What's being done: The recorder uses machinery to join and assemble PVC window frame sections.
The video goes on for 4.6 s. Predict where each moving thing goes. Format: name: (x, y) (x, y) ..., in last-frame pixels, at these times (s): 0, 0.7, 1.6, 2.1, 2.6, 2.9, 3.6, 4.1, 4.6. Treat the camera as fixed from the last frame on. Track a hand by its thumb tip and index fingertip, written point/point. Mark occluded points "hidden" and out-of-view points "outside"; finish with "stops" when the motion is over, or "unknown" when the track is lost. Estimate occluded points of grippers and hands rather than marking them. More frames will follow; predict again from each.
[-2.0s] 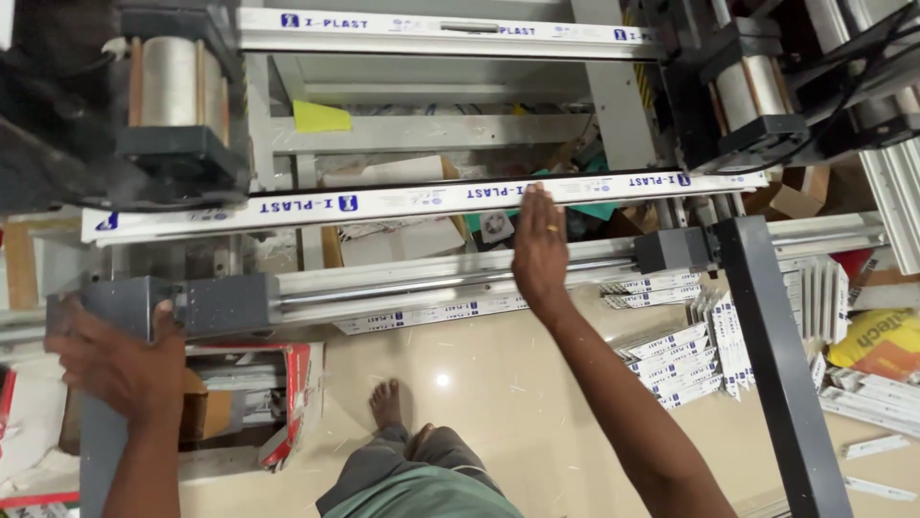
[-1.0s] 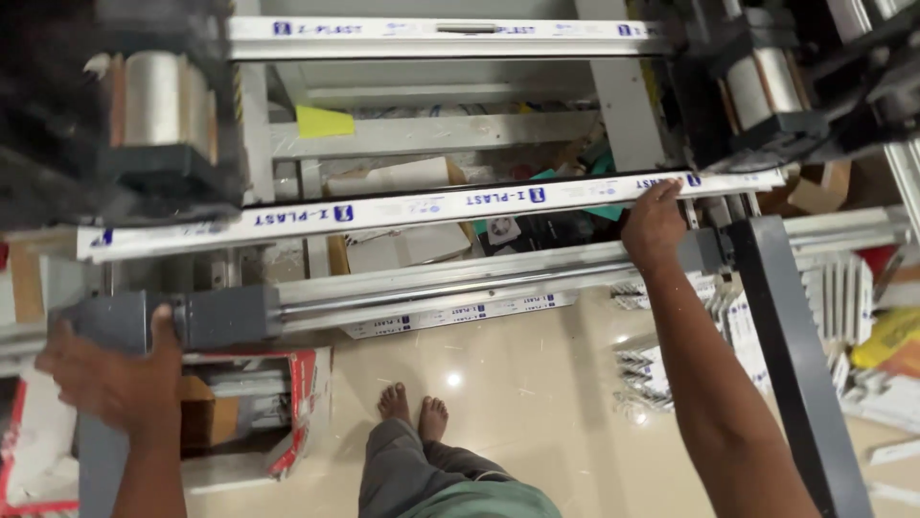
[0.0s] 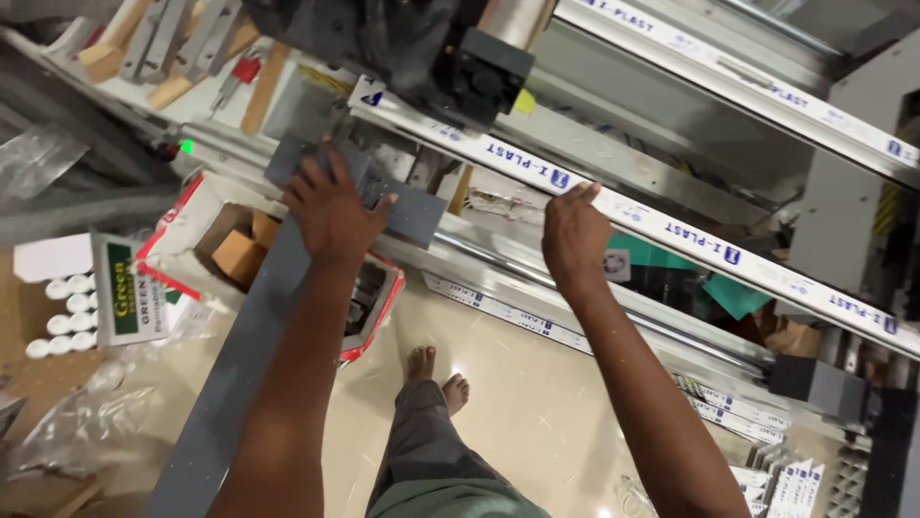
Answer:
left hand: (392, 200)/(322, 140) (378, 192)/(317, 122) (380, 193)/(343, 142) (384, 192)/(345, 139) (381, 193)/(340, 140) (381, 194)/(337, 141) (380, 193)/(336, 139) (374, 190)/(339, 139) (369, 189)/(341, 139)
right hand: (571, 217)/(591, 181) (553, 236)/(588, 186) (528, 253)/(589, 187) (536, 243)/(573, 207) (526, 238)/(556, 214) (514, 237)/(559, 222) (517, 234)/(556, 216) (523, 242)/(562, 209) (519, 242)/(560, 200)

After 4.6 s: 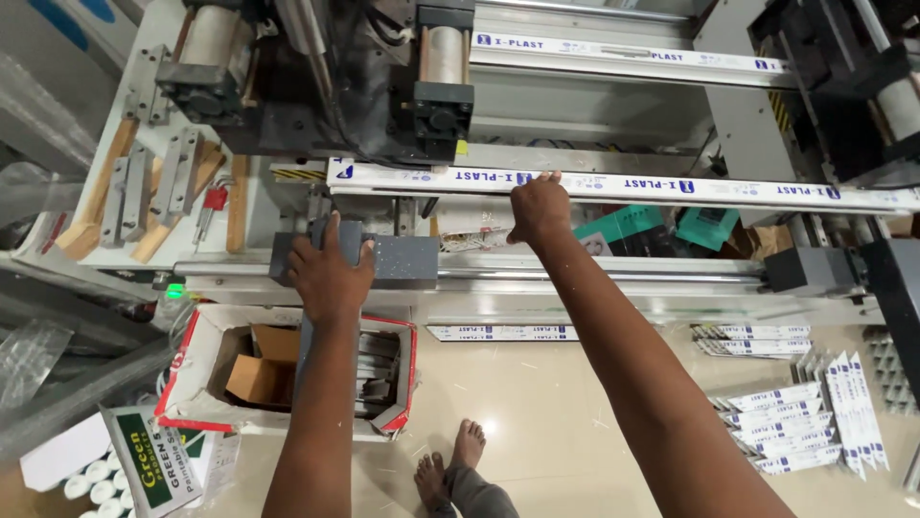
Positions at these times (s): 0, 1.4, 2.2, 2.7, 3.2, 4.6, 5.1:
right hand: (512, 245)/(531, 197) (513, 250)/(544, 179) (514, 249)/(534, 197) (514, 250)/(537, 194) (514, 254)/(536, 199) (516, 251)/(536, 193) (516, 251)/(537, 190)

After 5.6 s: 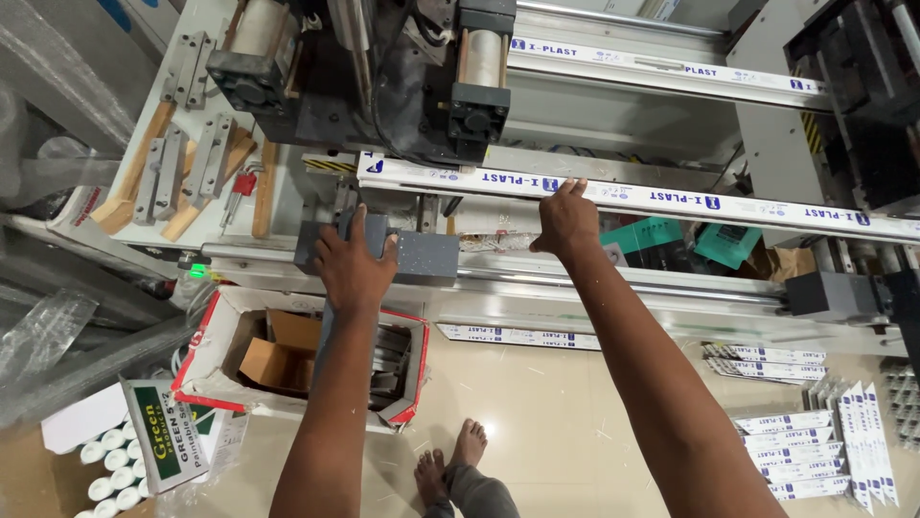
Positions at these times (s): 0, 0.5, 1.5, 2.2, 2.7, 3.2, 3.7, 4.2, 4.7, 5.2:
left hand: (391, 240)/(358, 206) (396, 243)/(362, 208) (397, 244)/(362, 208) (392, 244)/(356, 207) (393, 245)/(350, 208) (395, 245)/(351, 209) (408, 243)/(380, 208) (587, 245)/(604, 200) (639, 219)/(606, 184) (647, 218)/(605, 182)
right hand: (536, 253)/(559, 197) (538, 252)/(560, 212) (539, 251)/(564, 210) (537, 250)/(562, 210) (540, 248)/(556, 209) (540, 248)/(558, 207) (545, 250)/(584, 182) (757, 219)/(806, 215) (816, 196)/(809, 217) (809, 202)/(824, 235)

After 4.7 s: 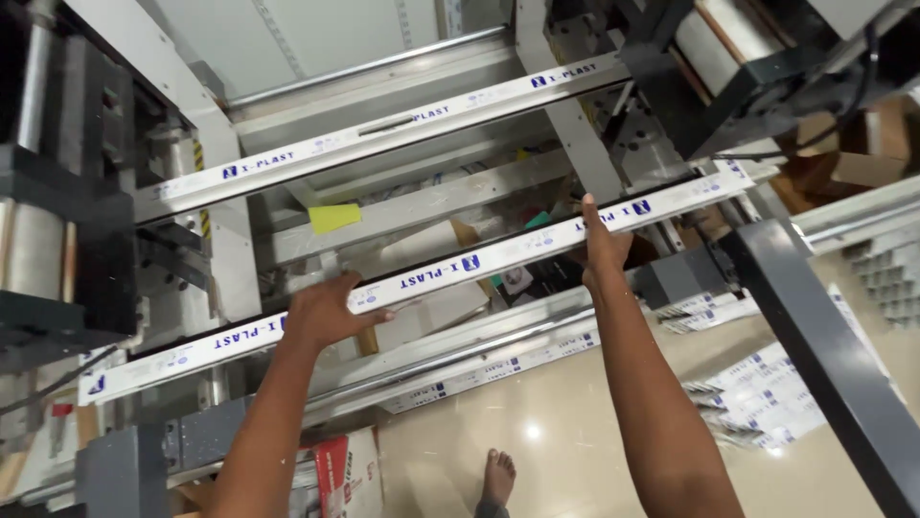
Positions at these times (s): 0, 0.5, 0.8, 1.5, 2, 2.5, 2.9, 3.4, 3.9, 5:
white rectangular PVC window frame: (417, 199) (412, 201) (413, 200) (422, 226) (441, 279) (497, 453) outside outside outside outside
left hand: (390, 319)/(359, 284) (394, 317)/(358, 282) (395, 317)/(356, 282) (417, 355)/(377, 326) (423, 433)/(378, 405) outside outside outside outside outside
right hand: (585, 201)/(607, 210) (581, 209)/(624, 228) (581, 209)/(621, 227) (607, 218)/(648, 220) (639, 284)/(669, 281) outside outside outside outside outside

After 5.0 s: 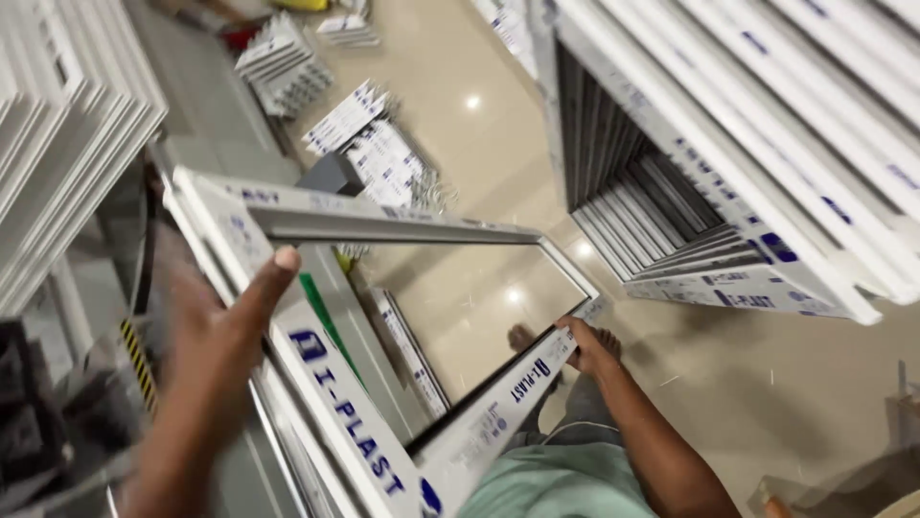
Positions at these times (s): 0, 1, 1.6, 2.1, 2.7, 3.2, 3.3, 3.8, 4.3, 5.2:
white rectangular PVC window frame: (417, 317) (546, 249) (600, 187) (602, 187) (602, 187) (602, 187) (602, 187) hidden hidden hidden
left hand: (287, 256)/(161, 234) (508, 148)/(469, 141) (568, 75)/(522, 75) (562, 231)/(564, 222) (535, 313)/(527, 297) (628, 361)/(630, 337) (667, 378)/(672, 355) (794, 416)/(795, 391) outside outside
right hand: (560, 320)/(558, 326) (639, 293)/(624, 291) (640, 384)/(645, 384) (623, 369)/(640, 365) (668, 437)/(688, 431) outside outside outside outside outside

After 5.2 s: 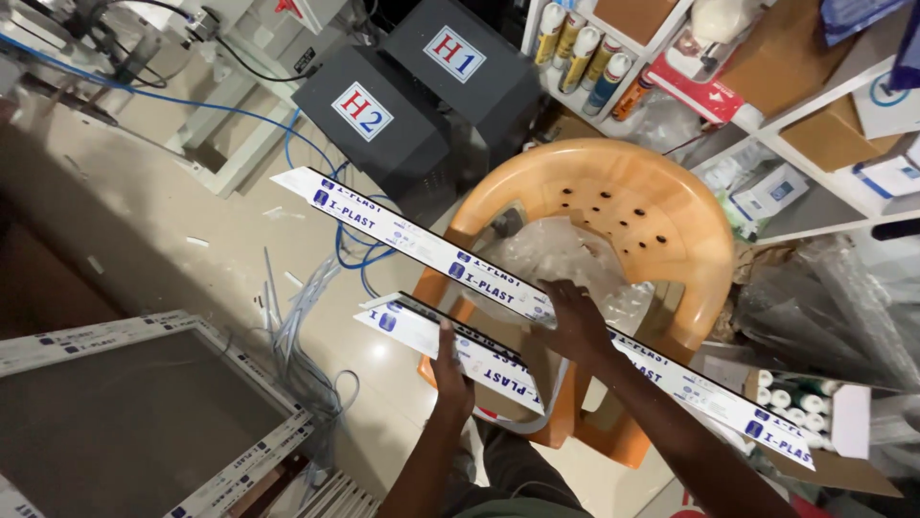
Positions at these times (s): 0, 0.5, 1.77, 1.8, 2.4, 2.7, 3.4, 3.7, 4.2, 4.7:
long white PVC profile with slot: (535, 295) (557, 298) (569, 279) (566, 277) (556, 288) stops
long white mitred PVC profile: (529, 305) (541, 308) (541, 308) (541, 308) (543, 317) (534, 329) (516, 339) (516, 339) (516, 339) (497, 377)
pair of short white PVC profiles: (457, 351) (466, 351) (451, 359) (451, 359) (456, 358) (454, 364) (463, 385) (493, 405) (503, 378) (493, 402)
left hand: (445, 327)/(454, 322) (459, 326)/(462, 322) (455, 336)/(470, 339) (456, 337)/(470, 339) (461, 336)/(470, 340) (459, 342)/(466, 344) (471, 368)/(477, 362) (506, 385)/(497, 384) (505, 373)/(491, 362) (454, 347)/(482, 335)
right hand: (536, 330)/(542, 280) (561, 309)/(560, 276) (568, 287)/(582, 274) (569, 287)/(581, 273) (536, 333)/(542, 298) (533, 339)/(533, 328) (543, 392)/(531, 378) (536, 414)/(529, 396) (559, 390)/(562, 359) (537, 414)/(532, 397)

